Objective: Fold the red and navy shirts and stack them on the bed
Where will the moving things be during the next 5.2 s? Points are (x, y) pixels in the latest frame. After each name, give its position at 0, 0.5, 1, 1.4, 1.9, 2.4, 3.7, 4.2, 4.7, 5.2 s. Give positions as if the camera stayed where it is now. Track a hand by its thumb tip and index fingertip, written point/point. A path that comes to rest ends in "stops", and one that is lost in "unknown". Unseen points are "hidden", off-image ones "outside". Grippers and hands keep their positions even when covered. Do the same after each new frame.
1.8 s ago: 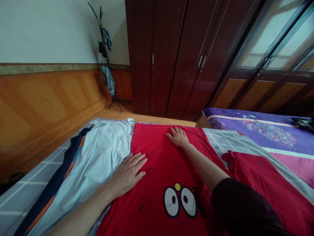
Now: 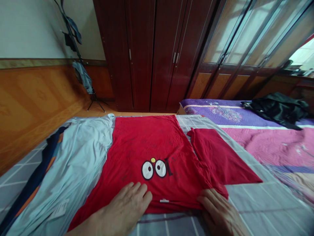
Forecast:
red T-shirt with cartoon eyes: (151, 156) (154, 161) (155, 161) (156, 159) (154, 155) (154, 155) (152, 149) stops
left hand: (134, 216)/(152, 203) outside outside/(197, 232) outside/(213, 217) outside/(211, 229) outside (194, 162)/(194, 159) (194, 161)/(196, 162) (192, 162)/(195, 162) (189, 166)/(193, 164)
right hand: (207, 207)/(197, 203) (218, 235)/(206, 232) (224, 198)/(222, 192) (238, 195)/(239, 204) (241, 193)/(234, 187) (207, 182)/(200, 176) (189, 217)/(185, 213) (196, 139)/(194, 141) (179, 121)/(180, 123) (181, 120)/(182, 123)

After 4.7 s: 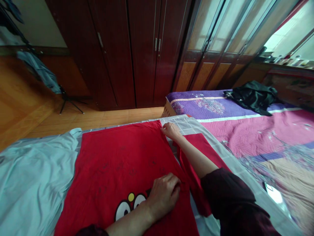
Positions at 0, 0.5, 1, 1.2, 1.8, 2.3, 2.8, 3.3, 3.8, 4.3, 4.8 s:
left hand: (177, 188)/(181, 187) (174, 190)/(179, 187) (173, 190)/(178, 187) (173, 190)/(178, 187) (172, 190)/(178, 187) (172, 190)/(178, 188) (172, 190)/(179, 188) (172, 190)/(179, 188) (172, 190)/(179, 187) (180, 194)/(182, 191) (179, 192)/(184, 190)
right hand: (163, 128)/(164, 129) (165, 126)/(166, 128) (162, 128)/(159, 123) (163, 131)/(157, 124) (168, 137)/(167, 136) (167, 137)/(166, 136) (171, 134)/(170, 134) (168, 141)/(167, 139) (171, 139)/(170, 137) (170, 139)/(169, 136) (169, 138)/(167, 136)

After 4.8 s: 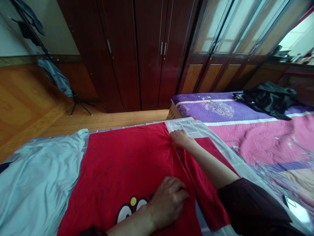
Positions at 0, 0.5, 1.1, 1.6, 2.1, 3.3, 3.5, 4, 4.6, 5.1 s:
red T-shirt with cartoon eyes: (130, 178) (126, 190) (124, 201) (123, 199) (125, 198) (126, 197) (127, 208) (126, 204) (123, 199) (128, 194)
left hand: (184, 201)/(190, 199) (185, 201)/(191, 198) (184, 209)/(191, 194) (180, 197)/(182, 198) (197, 232)/(202, 224) outside/(205, 223) outside/(174, 203) outside outside outside
right hand: (174, 142)/(172, 140) outside outside outside outside outside outside outside outside outside

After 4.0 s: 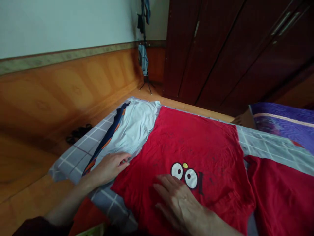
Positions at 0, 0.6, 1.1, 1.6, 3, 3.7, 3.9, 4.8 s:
red T-shirt with cartoon eyes: (189, 163) (187, 159) (187, 159) (188, 159) (195, 165) (195, 166) (195, 166) (194, 161)
left hand: (128, 161)/(133, 159) (129, 163)/(129, 163) (129, 165)/(136, 159) (129, 151)/(131, 153) (156, 205)/(155, 201) (142, 209)/(148, 210) (133, 214)/(150, 200) (148, 155)/(152, 155)
right hand: (159, 203)/(154, 191) (143, 205)/(136, 180) (146, 203)/(136, 180) (145, 209)/(136, 180) (166, 164)/(162, 153) (168, 168)/(159, 158) (166, 172)/(156, 162) (154, 198)/(153, 198)

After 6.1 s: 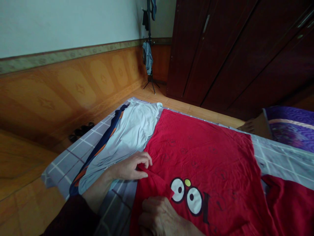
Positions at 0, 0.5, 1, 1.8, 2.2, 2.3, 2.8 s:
left hand: (147, 174)/(145, 172) (148, 171)/(151, 170) (148, 165)/(150, 166) (150, 161)/(148, 162) (152, 158)/(149, 159) (152, 156)/(151, 156) (156, 163)/(160, 148)

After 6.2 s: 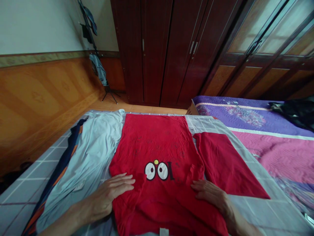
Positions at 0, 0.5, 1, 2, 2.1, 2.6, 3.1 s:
red T-shirt with cartoon eyes: (158, 165) (158, 171) (157, 143) stops
left hand: (121, 196)/(136, 191) (122, 199)/(133, 202) (134, 133)/(135, 133) (142, 124)/(139, 126) (142, 124)/(140, 124) (140, 128)/(141, 122) (149, 137)/(147, 130)
right hand: (208, 210)/(196, 198) (207, 216)/(199, 207) (181, 130)/(187, 136) (183, 130)/(182, 132) (183, 130)/(182, 129) (184, 132)/(183, 129) (180, 128)/(182, 129)

